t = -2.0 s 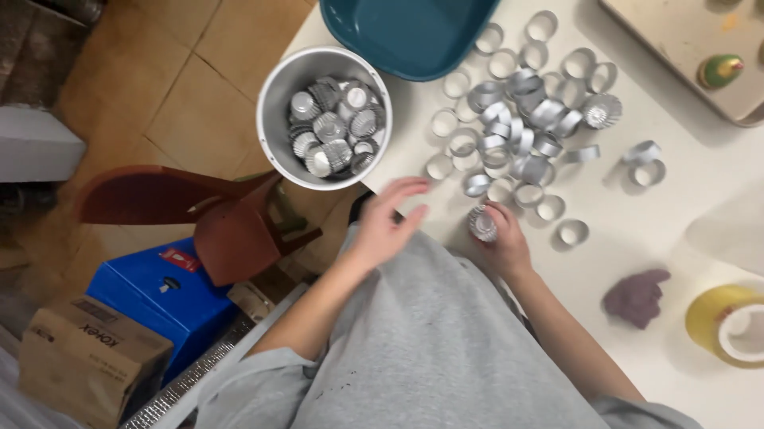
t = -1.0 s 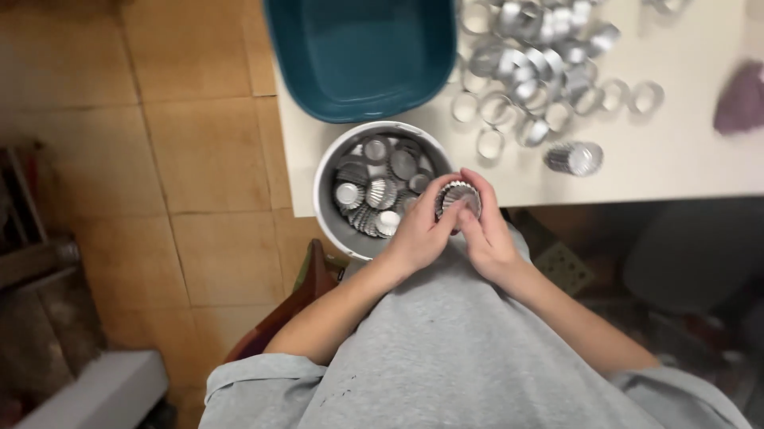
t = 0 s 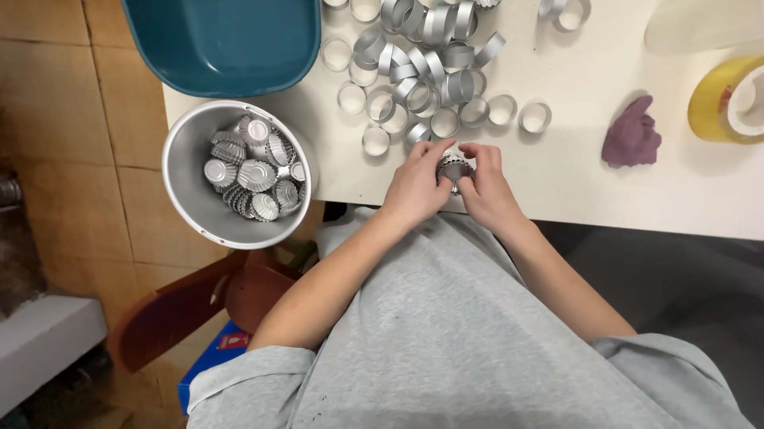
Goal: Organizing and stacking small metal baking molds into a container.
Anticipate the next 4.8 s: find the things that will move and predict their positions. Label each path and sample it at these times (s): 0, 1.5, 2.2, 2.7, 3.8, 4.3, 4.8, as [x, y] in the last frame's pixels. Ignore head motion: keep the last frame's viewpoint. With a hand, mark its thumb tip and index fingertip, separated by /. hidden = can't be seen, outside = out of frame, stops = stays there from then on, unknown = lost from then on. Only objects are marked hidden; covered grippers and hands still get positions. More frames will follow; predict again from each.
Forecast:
large bunch of fluted metal molds: hidden hidden hidden hidden [269, 177] [267, 170] [243, 160]
left hand: [446, 178]/[453, 142] [167, 157]/[159, 145] [173, 155]/[168, 143] [181, 156]/[177, 146] [178, 156]/[174, 145] [172, 161]/[166, 151] [217, 173]/[207, 126]
right hand: [467, 176]/[463, 148] [235, 166]/[232, 119] [244, 162]/[232, 125] [241, 145]/[236, 124] [292, 182]/[239, 173] [276, 176]/[243, 163] [260, 186]/[260, 130]

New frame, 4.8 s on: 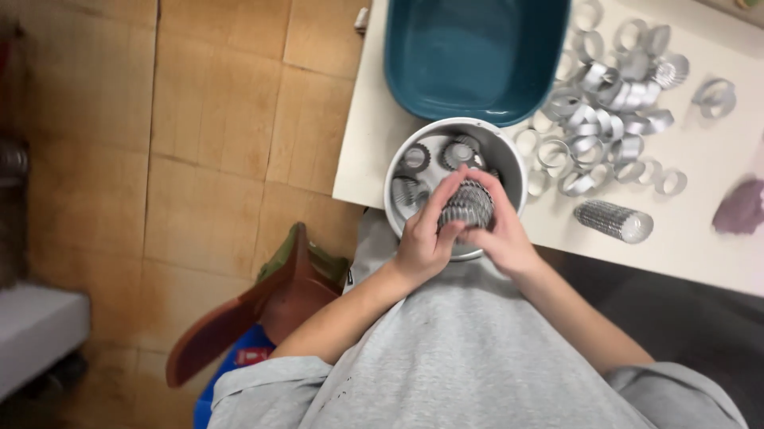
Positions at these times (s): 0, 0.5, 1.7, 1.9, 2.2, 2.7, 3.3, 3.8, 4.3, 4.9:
large bunch of fluted metal molds: [467, 207] [488, 234] [666, 282] [695, 297] [672, 260] [699, 283] [681, 276] [693, 279] [701, 282] [692, 276]
left hand: [465, 221]/[454, 175] [483, 240]/[493, 205] [626, 288]/[638, 269] [681, 322]/[665, 272] [700, 290]/[688, 251] [702, 308]/[722, 264] [705, 292]/[691, 251] [703, 300]/[709, 269] [714, 327]/[723, 267] [696, 317]/[723, 251]
right hand: [464, 231]/[464, 176] [478, 252]/[506, 196] [637, 305]/[720, 252] [699, 313]/[704, 255] [692, 239]/[673, 219] [703, 295]/[716, 236] [710, 269]/[669, 243] [723, 272]/[696, 245] [711, 277]/[694, 247] [675, 294]/[662, 252]

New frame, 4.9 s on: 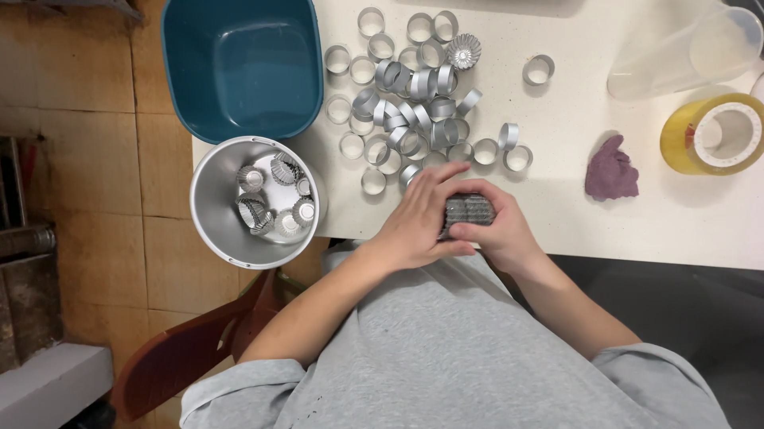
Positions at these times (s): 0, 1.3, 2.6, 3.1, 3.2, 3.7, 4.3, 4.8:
tall stack of fluted metal molds: hidden [462, 214] [466, 197] stops
short stack of fluted metal molds: hidden hidden hidden [268, 163] [268, 170] [290, 175] [328, 199] [373, 218]
few nested fluted metal molds: hidden hidden hidden hidden hidden [234, 138] [234, 138] [261, 143]
left hand: [475, 254]/[465, 178] [466, 210]/[458, 179] [328, 192]/[318, 172] [264, 182]/[266, 178] [270, 174]/[266, 171] [260, 164]/[262, 154] [246, 184]/[285, 162] [277, 153]/[275, 122]
right hand: [455, 233]/[453, 195] [485, 209]/[457, 185] [555, 199]/[524, 176] [549, 234]/[515, 201] [501, 245]/[478, 210] [283, 170]/[286, 159] [314, 191]/[307, 187] [361, 209]/[359, 201]

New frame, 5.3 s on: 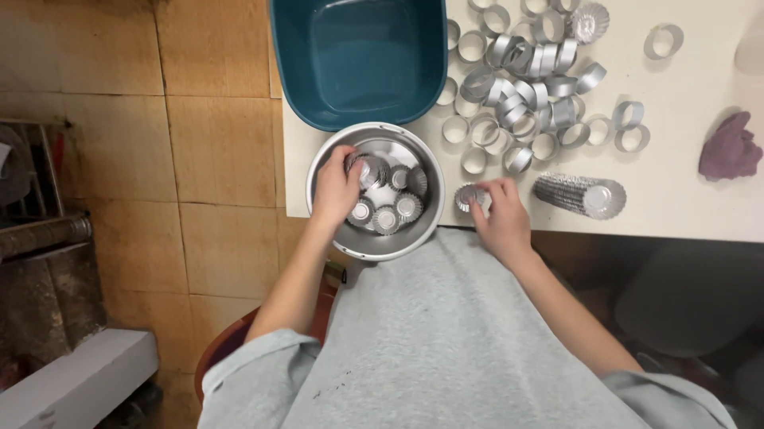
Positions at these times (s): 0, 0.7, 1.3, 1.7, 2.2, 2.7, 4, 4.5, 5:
few nested fluted metal molds: [368, 172] [354, 174] [418, 188] [479, 210] [494, 230] [503, 213] hidden hidden hidden
pair of fluted metal molds: hidden hidden hidden hidden hidden hidden [375, 187] [368, 176] [477, 190]
fluted metal mold: hidden hidden hidden hidden hidden hidden [397, 212] [413, 207] [529, 197]
left hand: [362, 163]/[357, 151] [348, 171]/[349, 156] [409, 183]/[414, 163] [455, 189]/[469, 175] [500, 258]/[490, 191] [493, 227]/[497, 184] [367, 182]/[375, 173] [376, 177]/[382, 163] [483, 184]/[494, 173]
right hand: [471, 202]/[477, 188] [413, 181]/[410, 175] [481, 191]/[485, 163] [478, 204]/[470, 178] [499, 225]/[485, 210] [506, 212]/[486, 203] [408, 208]/[409, 202] [415, 206]/[410, 188] [532, 191]/[529, 176]

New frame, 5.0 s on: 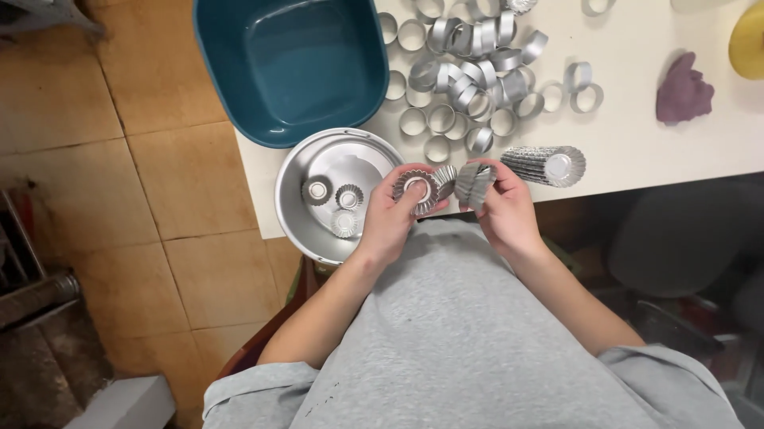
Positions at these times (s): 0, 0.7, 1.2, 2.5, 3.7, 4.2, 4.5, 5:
short stack of fluted metal molds: [434, 191] [437, 191] [434, 191] hidden [388, 200] [413, 189] [404, 198] [405, 180]
pair of fluted metal molds: [420, 189] [383, 185] [384, 186] [418, 187] hidden hidden hidden hidden
small fluted metal mold: [316, 189] [316, 189] [316, 189] [316, 189] [316, 189] [313, 178] [333, 190] hidden
small fluted metal mold: [345, 223] [345, 223] [345, 223] [345, 223] [345, 223] [345, 223] [345, 223] [327, 221]
left hand: [424, 183]/[433, 170] [380, 179]/[386, 169] [386, 180]/[390, 170] [417, 182]/[423, 171] [333, 195]/[325, 176] [319, 195]/[319, 178] [342, 186]/[332, 181] [346, 213]/[327, 190]
right hand: [475, 180]/[470, 166] [439, 186]/[447, 167] [428, 206]/[429, 169] [445, 194]/[448, 163] [383, 216]/[365, 188] [401, 201]/[401, 179] [387, 210]/[381, 179] [388, 192]/[390, 173]

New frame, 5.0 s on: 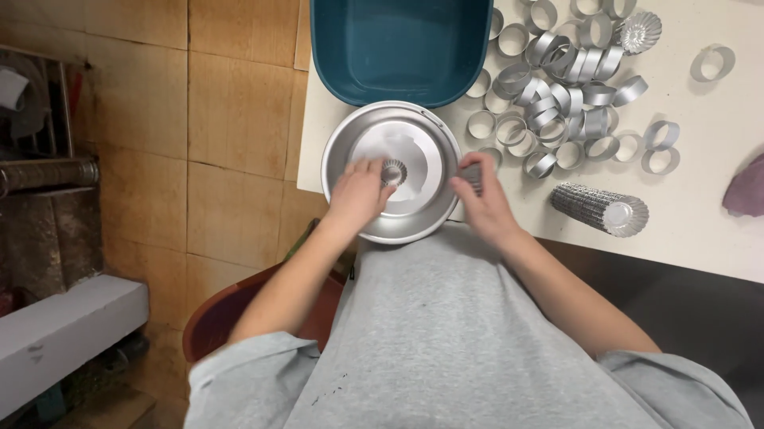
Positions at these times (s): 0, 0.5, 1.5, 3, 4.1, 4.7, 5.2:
short stack of fluted metal molds: [470, 178] [456, 195] [506, 194] [496, 201] [548, 262] [559, 265] [562, 286]
small fluted metal mold: [375, 191] [428, 195] hidden hidden hidden hidden hidden
small fluted metal mold: [393, 172] [393, 172] [416, 167] hidden hidden hidden hidden
left hand: [397, 189]/[385, 160] [427, 186]/[427, 175] [417, 183]/[411, 150] [522, 277]/[524, 249] [570, 300]/[552, 236] [574, 294]/[593, 255] [589, 307]/[588, 259]
right hand: [450, 184]/[459, 165] [439, 200]/[453, 172] [503, 182]/[498, 174] [483, 213]/[495, 175] [549, 252]/[538, 234] [562, 263]/[543, 230] [616, 320]/[606, 249]

